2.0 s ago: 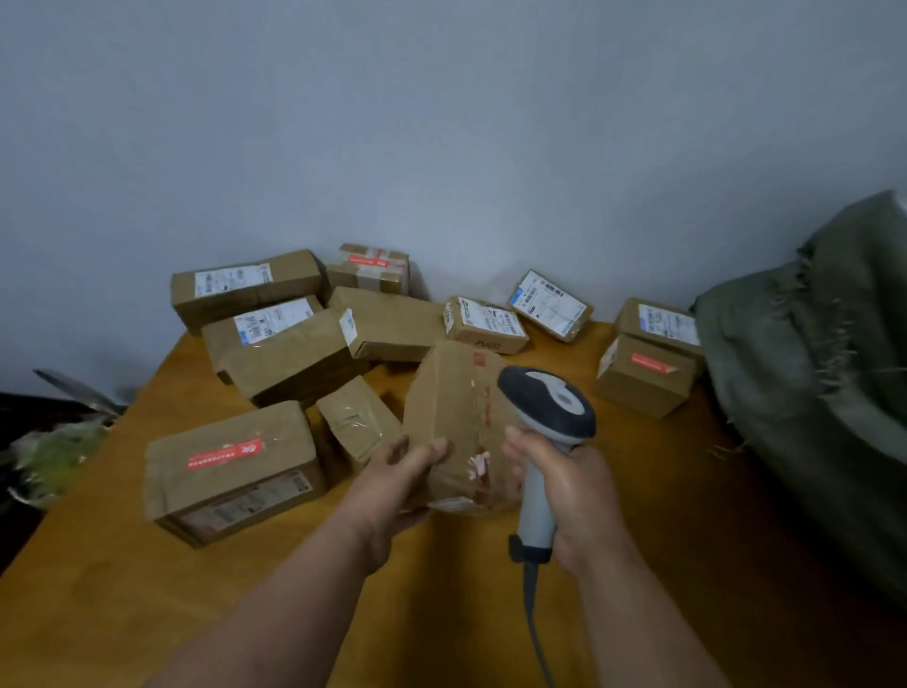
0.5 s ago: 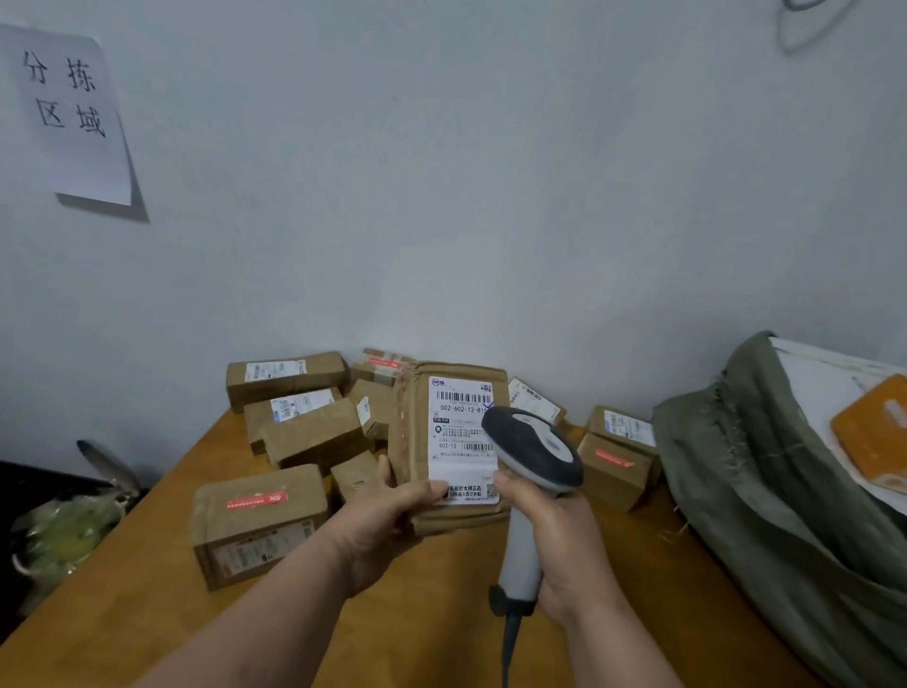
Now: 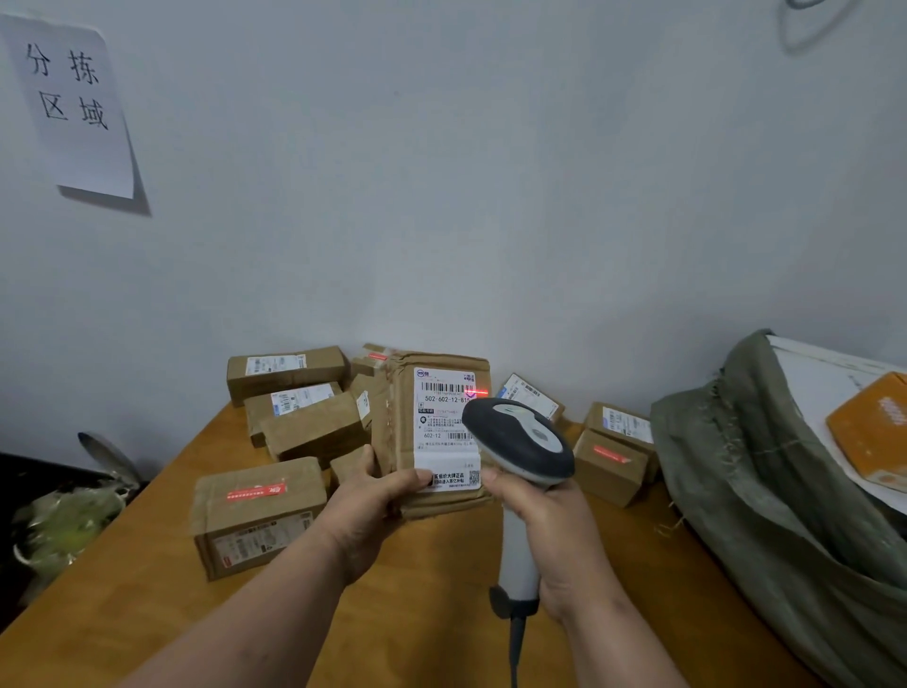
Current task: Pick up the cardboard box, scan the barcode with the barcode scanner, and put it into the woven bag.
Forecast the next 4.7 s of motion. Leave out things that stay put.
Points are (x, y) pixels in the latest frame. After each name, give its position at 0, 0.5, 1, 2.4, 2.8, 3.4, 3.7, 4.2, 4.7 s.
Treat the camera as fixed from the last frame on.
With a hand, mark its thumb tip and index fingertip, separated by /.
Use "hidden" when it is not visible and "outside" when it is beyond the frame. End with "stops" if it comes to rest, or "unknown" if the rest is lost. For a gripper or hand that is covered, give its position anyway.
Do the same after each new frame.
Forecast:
gray handheld barcode scanner: (519, 475) (525, 474) (550, 472) outside outside (711, 450) (502, 459) (390, 467) (362, 474)
worn cardboard box with red print: (434, 431) (440, 434) (451, 443) (806, 309) (830, 366) (848, 371) stops
left hand: (436, 482)/(412, 447) (448, 481)/(423, 444) (477, 487)/(443, 449) outside/(870, 283) outside/(895, 351) (572, 403)/(564, 401) (377, 448)/(367, 438) (300, 493)/(269, 446) (266, 508)/(248, 451)
right hand: (475, 471)/(479, 443) (482, 468)/(491, 438) (509, 471)/(508, 447) outside outside (673, 439)/(677, 443) (469, 458)/(475, 460) (365, 471)/(369, 484) (334, 470)/(345, 474)

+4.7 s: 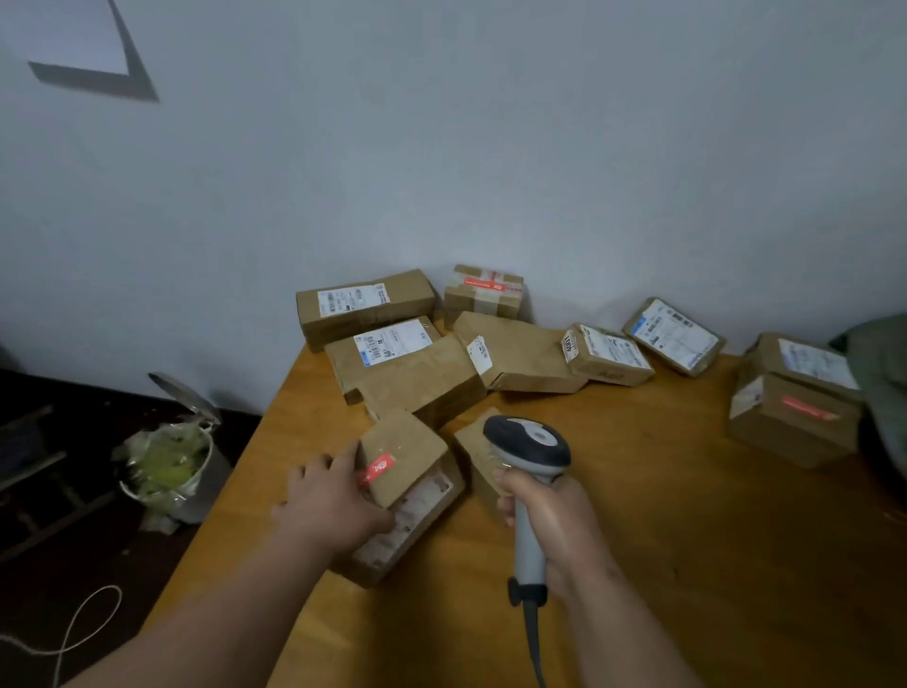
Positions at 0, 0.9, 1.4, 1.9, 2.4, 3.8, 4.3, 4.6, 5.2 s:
gray handheld barcode scanner: (527, 479) (631, 639) (660, 678) outside outside outside outside outside outside
cardboard box with red sticker: (385, 496) (436, 453) (437, 423) (427, 431) (471, 449) outside outside outside outside
left hand: (397, 513)/(355, 432) (431, 508)/(403, 479) (433, 476)/(389, 443) (415, 481)/(376, 449) (476, 502)/(435, 468) outside/(870, 441) outside outside outside
right hand: (490, 477)/(499, 475) (560, 655)/(564, 636) outside/(579, 647) outside/(542, 651) outside outside outside outside outside

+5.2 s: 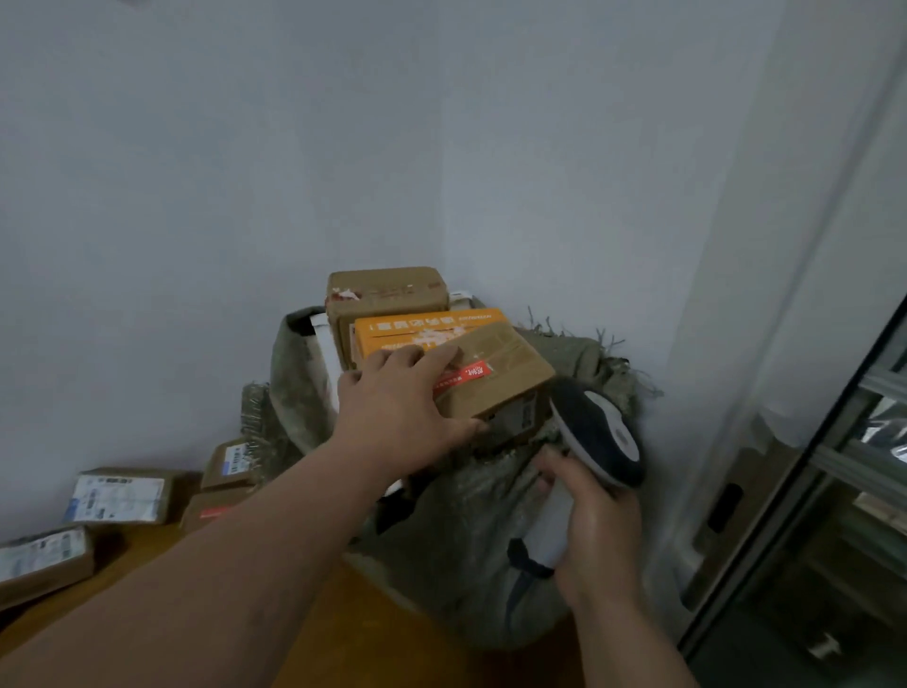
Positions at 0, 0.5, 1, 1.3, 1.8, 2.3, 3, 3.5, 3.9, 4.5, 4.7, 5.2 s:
gray handheld barcode scanner: (584, 462) (604, 432) (492, 447) (192, 563) outside outside outside outside outside outside outside outside
cardboard box with red sticker: (479, 390) (512, 390) (547, 401) stops
left hand: (491, 417)/(456, 337) (488, 387)/(495, 380) (360, 402)/(364, 391) (59, 540)/(86, 531) outside outside outside outside outside outside outside outside
right hand: (535, 453)/(554, 434) (555, 423)/(580, 400) (446, 448)/(447, 444) (128, 580)/(149, 576) outside outside outside outside unknown

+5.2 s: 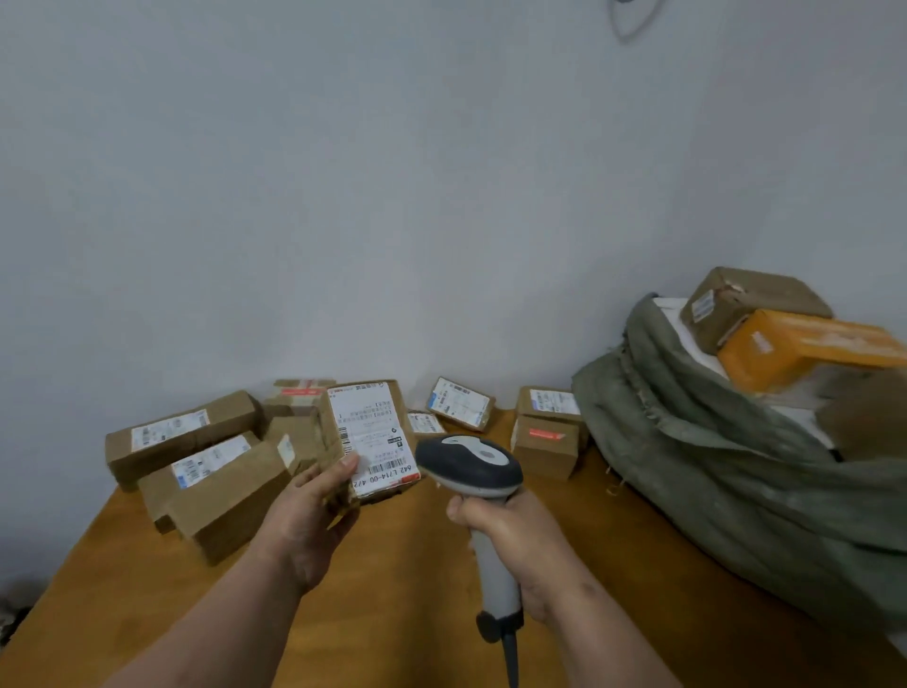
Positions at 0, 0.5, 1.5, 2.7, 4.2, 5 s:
gray handheld barcode scanner: (478, 501) (668, 518) outside (892, 416) (369, 461) (364, 475)
small taped cardboard box: (368, 438) (553, 406) (800, 396) (756, 370) hidden hidden
flat wide cardboard box: (295, 441) (295, 441) (295, 441) (295, 441) (295, 441) (312, 416)
left hand: (359, 461)/(348, 454) (559, 425)/(536, 407) (860, 404)/(808, 370) (800, 374)/(797, 375) (275, 484)/(268, 480) (307, 444)/(295, 437)
right hand: (442, 510)/(447, 489) (624, 514)/(637, 515) (893, 464)/(889, 456) (852, 402)/(850, 393) (340, 459)/(346, 467) (339, 469)/(347, 473)

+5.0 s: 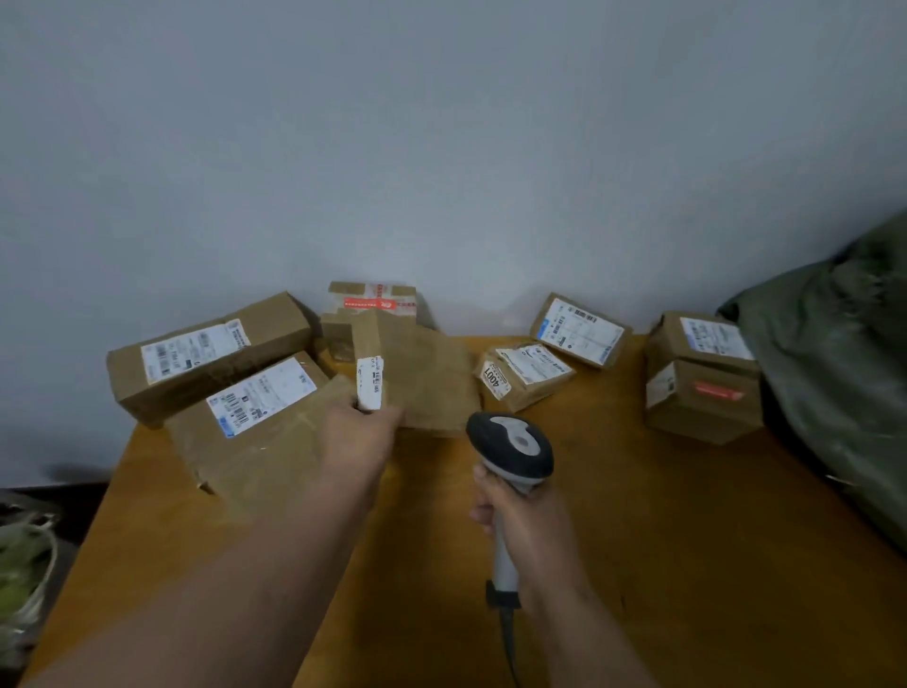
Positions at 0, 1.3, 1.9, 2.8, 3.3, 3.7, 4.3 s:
gray handheld barcode scanner: (509, 478) outside outside outside outside outside outside
flat wide cardboard box: (415, 373) (488, 439) (407, 397) (445, 429) (825, 416) outside outside
left hand: (404, 409)/(385, 398) outside/(461, 648) (414, 678)/(345, 556) outside/(381, 569) (855, 627)/(742, 483) outside outside
right hand: (472, 468)/(476, 467) (780, 686)/(761, 641) outside outside outside outside outside

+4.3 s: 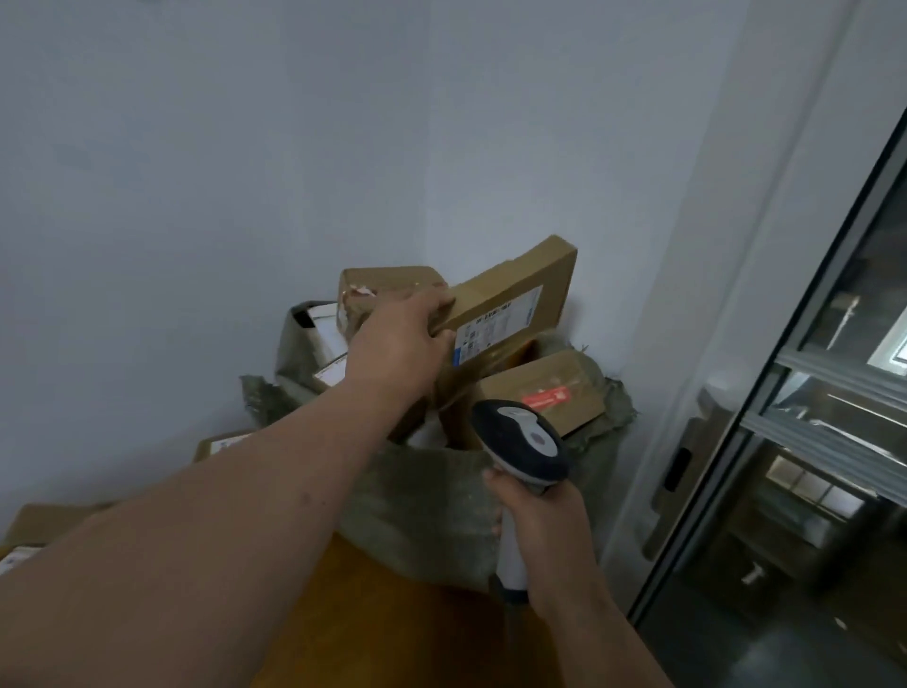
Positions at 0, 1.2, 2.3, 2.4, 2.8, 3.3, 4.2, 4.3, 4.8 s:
gray handheld barcode scanner: (519, 474) (377, 522) outside outside outside outside outside outside hidden
flat wide cardboard box: (499, 315) (481, 385) hidden hidden hidden hidden hidden hidden hidden
left hand: (450, 322)/(448, 282) (263, 420)/(272, 397) outside outside outside outside unknown
right hand: (485, 473)/(490, 484) (330, 524)/(346, 522) outside outside outside outside outside unknown

